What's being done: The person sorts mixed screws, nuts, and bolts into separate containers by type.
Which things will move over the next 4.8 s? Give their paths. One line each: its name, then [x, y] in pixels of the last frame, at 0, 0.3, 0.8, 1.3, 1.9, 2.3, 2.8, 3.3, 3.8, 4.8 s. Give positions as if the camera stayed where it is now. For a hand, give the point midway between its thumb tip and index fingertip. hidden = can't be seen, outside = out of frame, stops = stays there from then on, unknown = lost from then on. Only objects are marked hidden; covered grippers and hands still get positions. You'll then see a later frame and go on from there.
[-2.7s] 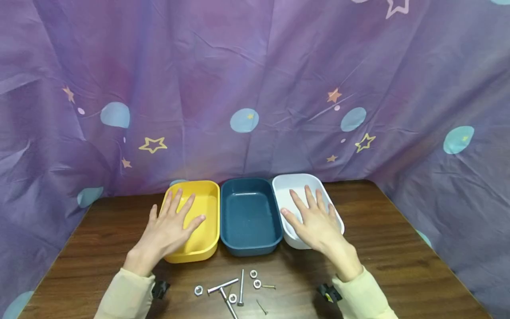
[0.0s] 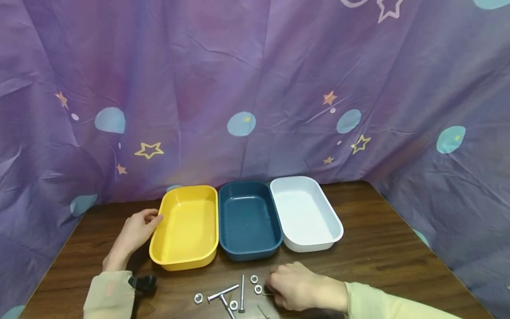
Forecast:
small dark screw: [269, 294] [272, 294] [243, 268] [214, 242] [185, 227] [184, 216] [187, 212] hidden hidden [193, 217]
right hand: [286, 292] [289, 293] [269, 277] [228, 242] [202, 225] [198, 215] [201, 211] [197, 212] [198, 212] [222, 227]

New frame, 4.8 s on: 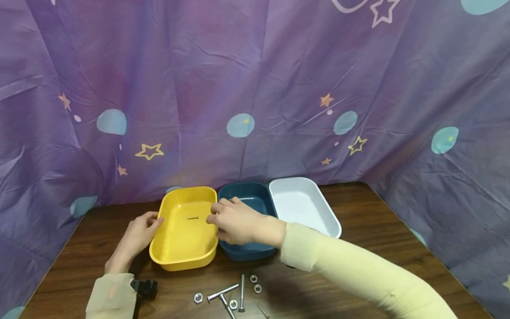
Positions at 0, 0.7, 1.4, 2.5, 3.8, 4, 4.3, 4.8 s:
small dark screw: [263, 312] [263, 312] [263, 312] [264, 308] [231, 265] [219, 252] [207, 233] [194, 214]
right hand: [221, 227] [253, 240] [280, 295] [277, 302] [243, 262] [231, 251] [219, 233] [206, 215]

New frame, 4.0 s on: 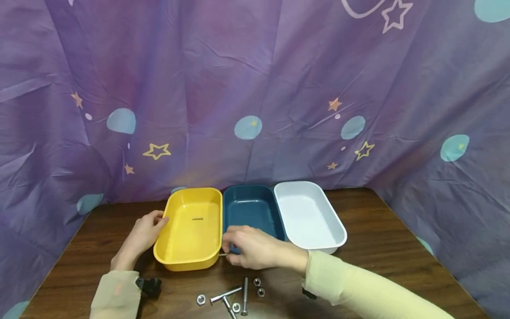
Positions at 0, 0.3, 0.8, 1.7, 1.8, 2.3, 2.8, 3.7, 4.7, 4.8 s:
small dark screw: [224, 254] [212, 234] [199, 214] [197, 218] stops
right hand: [236, 253] [224, 234] [211, 216] [206, 209] [208, 209] [214, 217] [227, 253] [243, 295] [247, 294] [248, 292]

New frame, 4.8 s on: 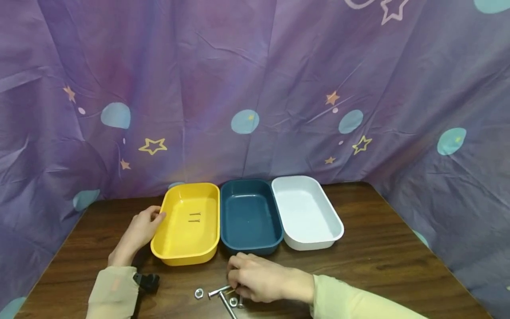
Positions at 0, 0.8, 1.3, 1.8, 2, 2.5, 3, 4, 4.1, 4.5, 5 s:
small dark screw: [229, 292] [229, 256] [211, 228] [200, 212] [198, 209] [183, 206] [175, 207] [185, 225] stops
right hand: [246, 286] [246, 254] [234, 230] [225, 217] [223, 213] [212, 210] [200, 211] [192, 207] [193, 206] [195, 197] [235, 184]

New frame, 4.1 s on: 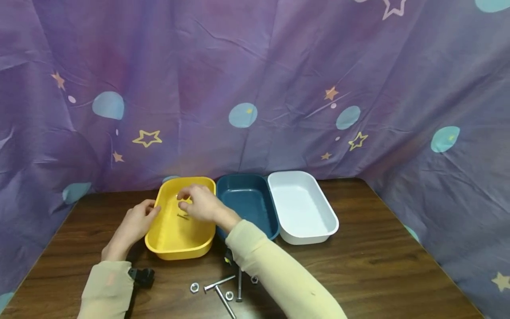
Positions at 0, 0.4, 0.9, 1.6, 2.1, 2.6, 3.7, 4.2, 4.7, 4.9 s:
left hand: [169, 204] [169, 204] [169, 204] [168, 204] [169, 204] [169, 203] [167, 198] [171, 207] [208, 234] [221, 246]
right hand: [189, 200] [191, 192] [232, 179] [291, 174] [322, 179] [330, 188] [326, 194] stops

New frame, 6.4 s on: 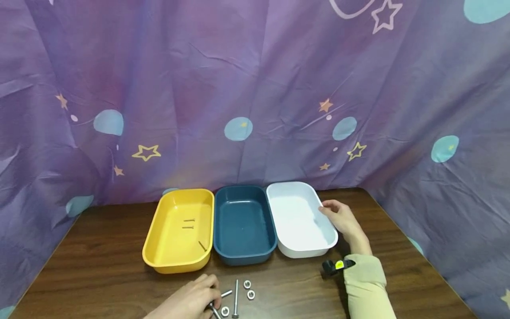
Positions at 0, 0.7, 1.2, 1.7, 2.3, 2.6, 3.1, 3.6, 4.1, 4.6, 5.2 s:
long silver bolt: [214, 311] [215, 315] [219, 315] [227, 315] [240, 295] [240, 275] [243, 238] [241, 216] [246, 208] [246, 206] [244, 212]
left hand: [221, 306] [218, 307] [227, 311] [232, 307] [242, 287] [242, 269] [245, 234] [244, 212] [248, 205] [249, 204] [253, 197]

